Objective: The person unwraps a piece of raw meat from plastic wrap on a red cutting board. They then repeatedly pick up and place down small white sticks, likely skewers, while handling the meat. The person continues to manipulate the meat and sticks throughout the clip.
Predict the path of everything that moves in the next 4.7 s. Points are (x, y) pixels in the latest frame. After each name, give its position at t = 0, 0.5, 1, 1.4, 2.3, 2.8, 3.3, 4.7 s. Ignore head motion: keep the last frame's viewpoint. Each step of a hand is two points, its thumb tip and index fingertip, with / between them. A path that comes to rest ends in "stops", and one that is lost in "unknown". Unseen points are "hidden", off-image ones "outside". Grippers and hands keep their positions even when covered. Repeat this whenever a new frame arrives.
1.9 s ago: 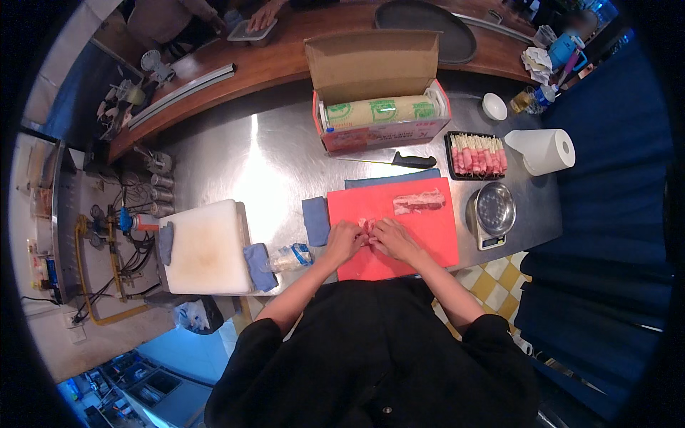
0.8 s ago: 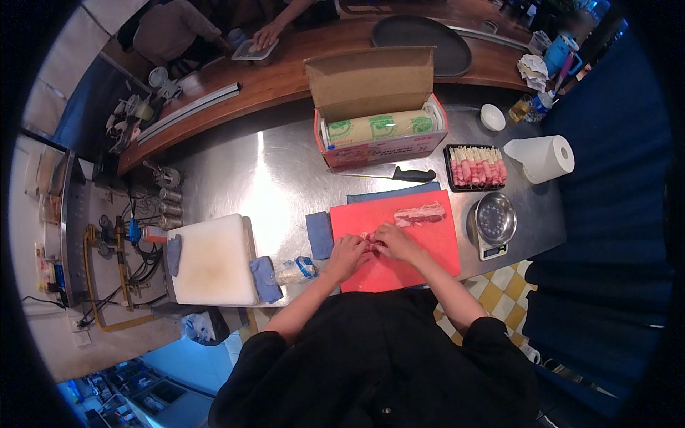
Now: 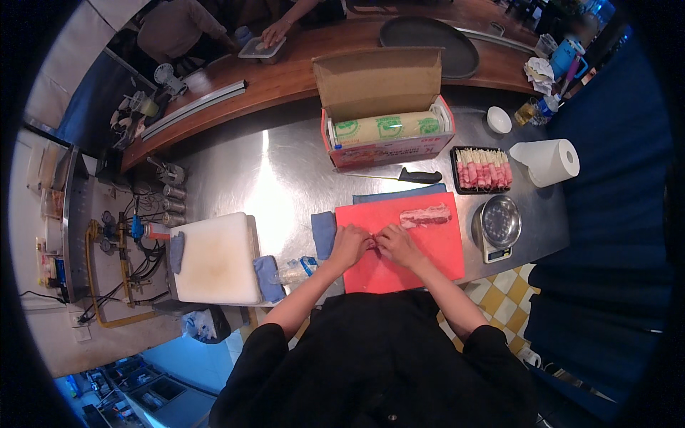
meat-wrapped enoki roll: (374, 243) (373, 240) (371, 236) (377, 226) (373, 216) (430, 246) (461, 224) hidden
left hand: (370, 245)/(368, 240) (370, 241)/(368, 235) (368, 242)/(368, 230) (370, 231)/(367, 223) (371, 222)/(371, 216) (424, 245)/(426, 236) (457, 222)/(456, 203) (397, 220)/(393, 211)
right hand: (381, 247)/(379, 241) (382, 244)/(380, 232) (379, 238)/(379, 231) (397, 225)/(398, 213) (403, 234)/(403, 226) (430, 248)/(430, 241) (469, 231)/(469, 229) (446, 220)/(448, 210)

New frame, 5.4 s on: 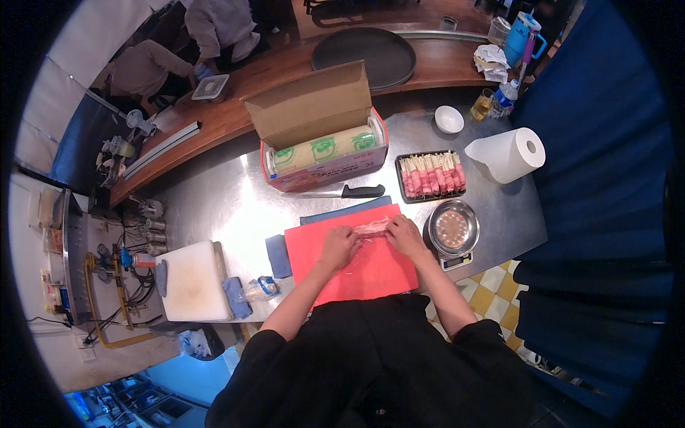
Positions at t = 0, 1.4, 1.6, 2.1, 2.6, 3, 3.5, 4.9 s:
stack of raw meat slices: (370, 229) (353, 234) (350, 234) (351, 235) (376, 228) (377, 227) (370, 229) (368, 231)
thin raw meat slice: hidden hidden hidden hidden hidden hidden (351, 229) (327, 226)
left hand: (360, 245)/(357, 236) (384, 234)/(382, 230) (382, 232)/(380, 227) (385, 234)/(384, 226) (374, 224)/(374, 223) (371, 224)/(374, 223) (343, 214)/(345, 212) (315, 223)/(315, 213)
right hand: (388, 235)/(390, 229) (399, 240)/(400, 238) (393, 236)/(396, 233) (386, 225)/(390, 225) (387, 234)/(390, 228) (382, 229)/(386, 226) (387, 232)/(391, 231) (332, 224)/(332, 219)

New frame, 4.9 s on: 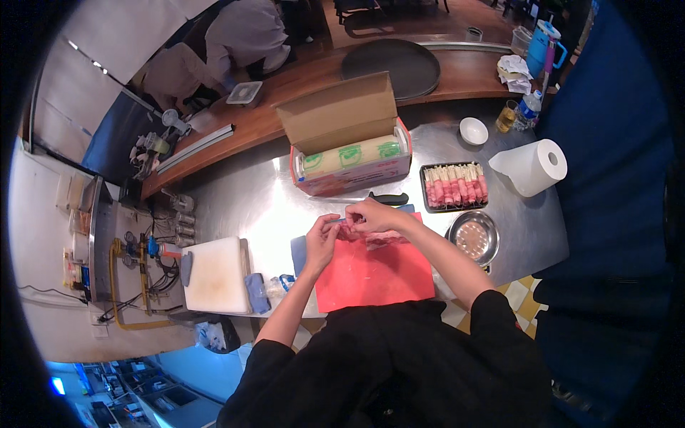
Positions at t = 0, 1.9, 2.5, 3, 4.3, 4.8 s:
thin raw meat slice: (349, 230) (364, 236) (382, 253) (383, 264) stops
left hand: (338, 226)/(338, 217) (350, 224)/(348, 214) (357, 258)/(351, 246) (384, 273)/(380, 266) (378, 270)/(376, 265) (384, 275)/(383, 267)
right hand: (354, 229)/(355, 223) (381, 246)/(371, 232) (384, 248)/(376, 242) (389, 258)/(379, 250) (388, 271)/(382, 254) (390, 272)/(384, 259)

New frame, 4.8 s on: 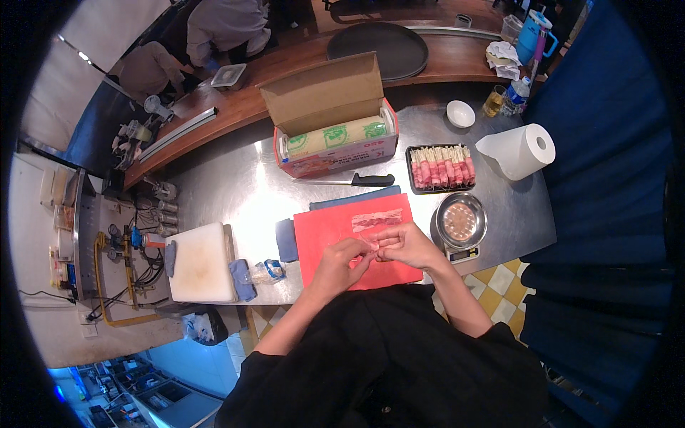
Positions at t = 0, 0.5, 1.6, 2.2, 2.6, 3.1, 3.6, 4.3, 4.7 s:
thin raw meat slice: (372, 248) (374, 249) (373, 246) (372, 244) (370, 241) (365, 236) (345, 229) (344, 220) (327, 219)
left hand: (372, 255)/(371, 248) (371, 259)/(372, 248) (368, 254)/(368, 249) (366, 252)/(367, 244) (362, 245)/(363, 239) (362, 242)/(357, 228) (344, 229)/(335, 215) (341, 221)/(329, 204) (311, 213)/(299, 202)
right hand: (378, 252)/(371, 239) (380, 244)/(376, 235) (372, 255)/(368, 233) (370, 252)/(363, 232) (368, 245)/(360, 230) (367, 239)/(362, 222) (370, 233)/(362, 217) (371, 222)/(369, 211) (382, 217)/(382, 208)

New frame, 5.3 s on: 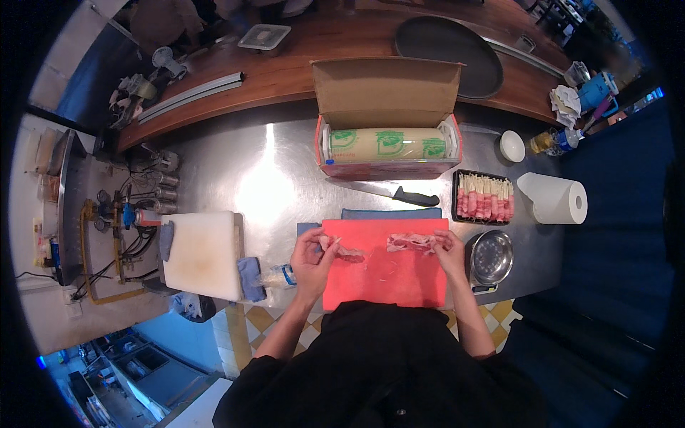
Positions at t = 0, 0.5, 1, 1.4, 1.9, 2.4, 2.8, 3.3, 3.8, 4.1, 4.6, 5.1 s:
thin raw meat slice: (344, 251) (352, 288) (343, 289) (359, 273) (372, 236) (362, 272) stops
clear and blue enoki bag: (278, 276) (278, 276) (278, 276) (278, 276) (278, 276) (278, 276) (278, 276) (283, 272) (285, 272) (283, 273) (288, 270) (288, 266)
left hand: (334, 246)/(322, 229) (341, 284)/(333, 258) (341, 300)/(339, 280) (354, 279)/(360, 259) (360, 246)/(368, 235) (363, 315)/(369, 301) (312, 298)/(306, 290) (292, 280)/(285, 272) (288, 278)/(285, 275) (290, 280)/(286, 275) (295, 278)/(293, 269) (293, 272)/(295, 267)
right hand: (430, 243)/(434, 233) (357, 287)/(348, 271) (358, 289)/(358, 285) (371, 266)/(364, 259) (369, 238)/(367, 231) (376, 308)/(372, 301) (347, 295)/(344, 288) (306, 268)/(301, 263) (310, 266)/(307, 262) (306, 270)/(306, 266) stops

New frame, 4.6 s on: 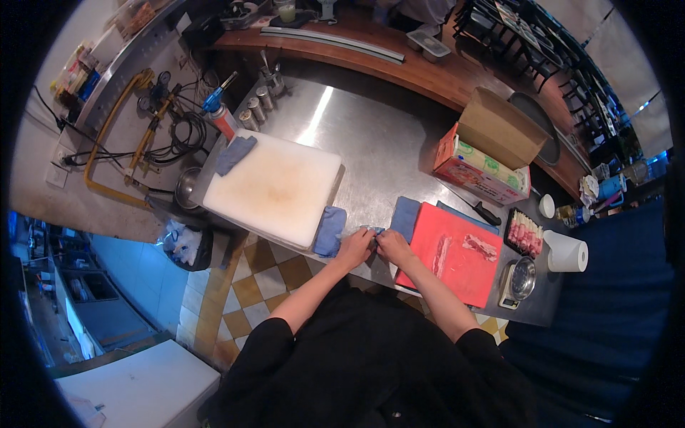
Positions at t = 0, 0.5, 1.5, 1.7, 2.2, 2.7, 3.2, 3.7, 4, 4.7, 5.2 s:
bunch of white enoki mushrooms: hidden hidden (378, 237) (379, 239) (380, 239) (422, 243) (427, 275) (427, 274) (429, 275) stops
left hand: (368, 248)/(372, 238) (365, 243)/(369, 239) (374, 243)/(376, 233) (373, 245)/(374, 235) (369, 246)/(373, 236) (370, 247)/(375, 235) (417, 279)/(425, 270) (419, 278)/(425, 271) (422, 280)/(427, 274) (426, 279)/(428, 272) (430, 276)/(427, 272)
right hand: (380, 246)/(381, 242) (376, 246)/(378, 245) (379, 239)/(379, 234) (376, 240)/(377, 236) (381, 239)/(385, 235) (434, 247)/(435, 243) (434, 277)/(435, 273) (433, 281)/(433, 276) (434, 282)/(435, 275) (431, 277)/(434, 273) (437, 281)/(441, 277)

